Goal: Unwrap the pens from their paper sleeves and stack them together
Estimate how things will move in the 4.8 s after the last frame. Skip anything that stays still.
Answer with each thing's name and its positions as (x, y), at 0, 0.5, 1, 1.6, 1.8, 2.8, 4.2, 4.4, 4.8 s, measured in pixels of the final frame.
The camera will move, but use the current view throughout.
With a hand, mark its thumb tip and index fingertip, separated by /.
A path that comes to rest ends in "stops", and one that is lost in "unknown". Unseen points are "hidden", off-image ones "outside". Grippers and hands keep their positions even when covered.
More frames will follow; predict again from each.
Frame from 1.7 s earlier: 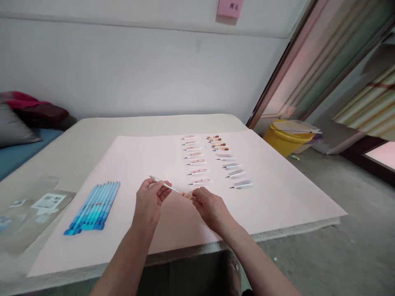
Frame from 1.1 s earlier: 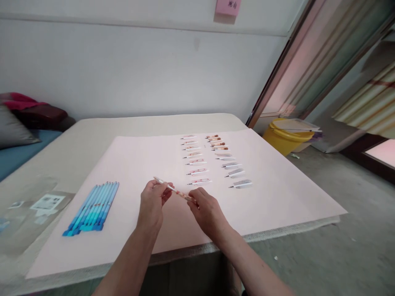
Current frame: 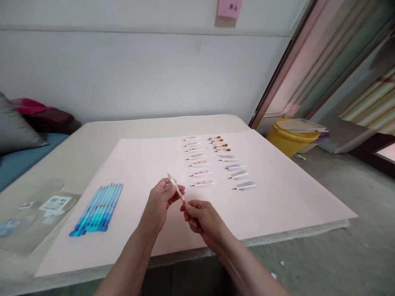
white pen with orange pattern: (178, 190) (175, 192) (175, 195) stops
left hand: (175, 185)/(178, 184) (172, 184)/(172, 180) (171, 183)/(173, 180) (172, 184)/(168, 180) (171, 183)/(170, 179) (172, 184)/(165, 175) stops

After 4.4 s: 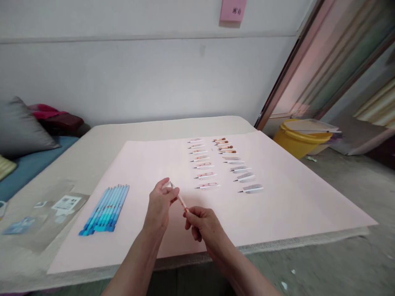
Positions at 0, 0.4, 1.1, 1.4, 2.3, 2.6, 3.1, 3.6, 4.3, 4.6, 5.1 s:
white pen with orange pattern: (180, 198) (181, 198) (170, 207) (160, 207) (132, 207) (124, 207) stops
white pen with dark tip: (207, 187) (207, 187) (207, 187) (207, 187) (207, 187) (207, 187) (206, 187) (204, 191) (203, 195) (194, 200) (197, 191)
left hand: (178, 187)/(170, 177) (179, 187)/(169, 176) (175, 191)/(170, 183) (141, 193)/(141, 191) unknown
right hand: (185, 211)/(184, 217) (186, 211)/(184, 217) (194, 201)/(188, 209) (193, 202)/(189, 210) (191, 211)/(187, 215) (216, 194)/(211, 187) (220, 196)/(215, 185) (216, 196)/(212, 195) (210, 202)/(209, 198) (199, 204)/(201, 204) (199, 201)/(200, 207)

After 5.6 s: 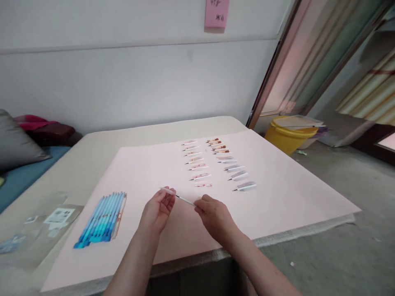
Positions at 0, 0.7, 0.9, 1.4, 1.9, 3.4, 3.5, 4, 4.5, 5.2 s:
white pen with dark tip: (187, 201) (185, 198) (187, 197) (187, 200) (184, 199) (176, 194) stops
pink patterned pen barrel: (204, 185) (204, 185) (204, 185) (204, 185) (201, 186) (188, 199) stops
left hand: (167, 191)/(167, 188) (178, 192)/(179, 190) (184, 194)/(186, 193) (182, 195)/(183, 197) (177, 196)/(175, 197) (173, 190)/(172, 192) stops
right hand: (198, 207)/(198, 212) (197, 207)/(198, 212) (198, 206)/(198, 211) (199, 206)/(198, 206) (205, 190)/(202, 191) (198, 204)/(196, 206) (197, 204)/(195, 207) (197, 202)/(194, 206) (194, 202)/(192, 207) (192, 205)/(190, 208)

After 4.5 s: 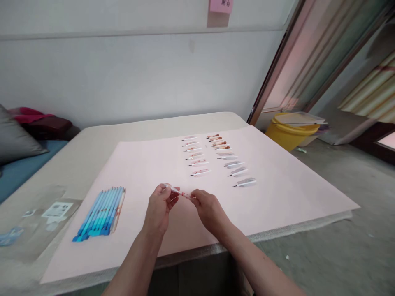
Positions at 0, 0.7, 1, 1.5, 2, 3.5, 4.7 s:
pink patterned pen barrel: (187, 196) (186, 196) (184, 199) (184, 202) stops
left hand: (172, 186)/(172, 188) (171, 183)/(172, 185) (170, 185)/(167, 182) stops
right hand: (193, 197)/(191, 202) (192, 200)/(190, 203) (189, 202)/(188, 211) (187, 203)/(188, 216) (187, 205)/(186, 209) (187, 202)/(188, 214) (183, 207)/(184, 213)

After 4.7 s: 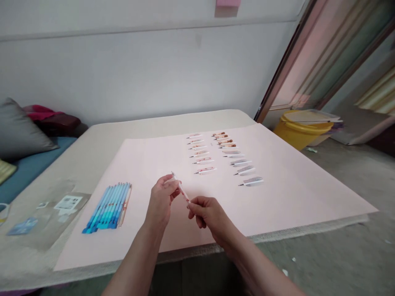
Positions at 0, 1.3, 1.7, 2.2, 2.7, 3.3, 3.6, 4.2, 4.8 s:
white pen with dark tip: (181, 188) hidden (129, 204) stops
pink patterned pen barrel: (188, 200) hidden (126, 215) stops
white pen with dark tip: (205, 172) (205, 172) (205, 172) (205, 172) (205, 172) (205, 172) (204, 175) (204, 184) (187, 192)
left hand: (177, 181)/(174, 177) (140, 192)/(141, 192) (178, 201)/(178, 200) (184, 200)/(183, 198) (184, 199)/(183, 198) (185, 192)/(182, 197) (190, 198)/(187, 199) (184, 189)/(183, 192) (173, 180)/(172, 181)
right hand: (189, 204)/(190, 210) (189, 205)/(187, 205) (192, 204)/(190, 210) (216, 182)/(213, 169) (210, 182)/(210, 180) (191, 193)/(193, 198) (214, 186)/(210, 175) (214, 186)/(210, 185) (197, 200)/(198, 202)

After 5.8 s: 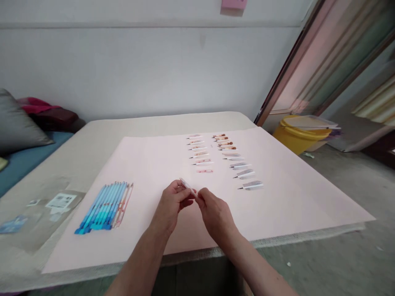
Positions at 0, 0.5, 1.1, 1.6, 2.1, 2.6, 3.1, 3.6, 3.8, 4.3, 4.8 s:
white pen with dark tip: (190, 189) (189, 190) (188, 191) (184, 190) (179, 185) (176, 184) (185, 186) stops
pink patterned pen barrel: (205, 171) (205, 171) (205, 171) (205, 171) (201, 176) (195, 191) (194, 193) stops
left hand: (191, 189)/(190, 188) (188, 187)/(188, 184) (186, 185)/(186, 187) (180, 184)/(177, 186) (175, 182)/(172, 184) (169, 180)/(166, 182) (179, 182)/(178, 184) (180, 183)/(179, 185) stops
right hand: (199, 197)/(199, 201) (201, 199)/(196, 202) (199, 200)/(195, 204) (202, 188)/(199, 189) (207, 181)/(206, 172) (202, 195)/(199, 194) (198, 197)/(196, 199) (197, 196)/(197, 202) (195, 196)/(196, 203) (194, 195)/(196, 201) (195, 198)/(199, 201)

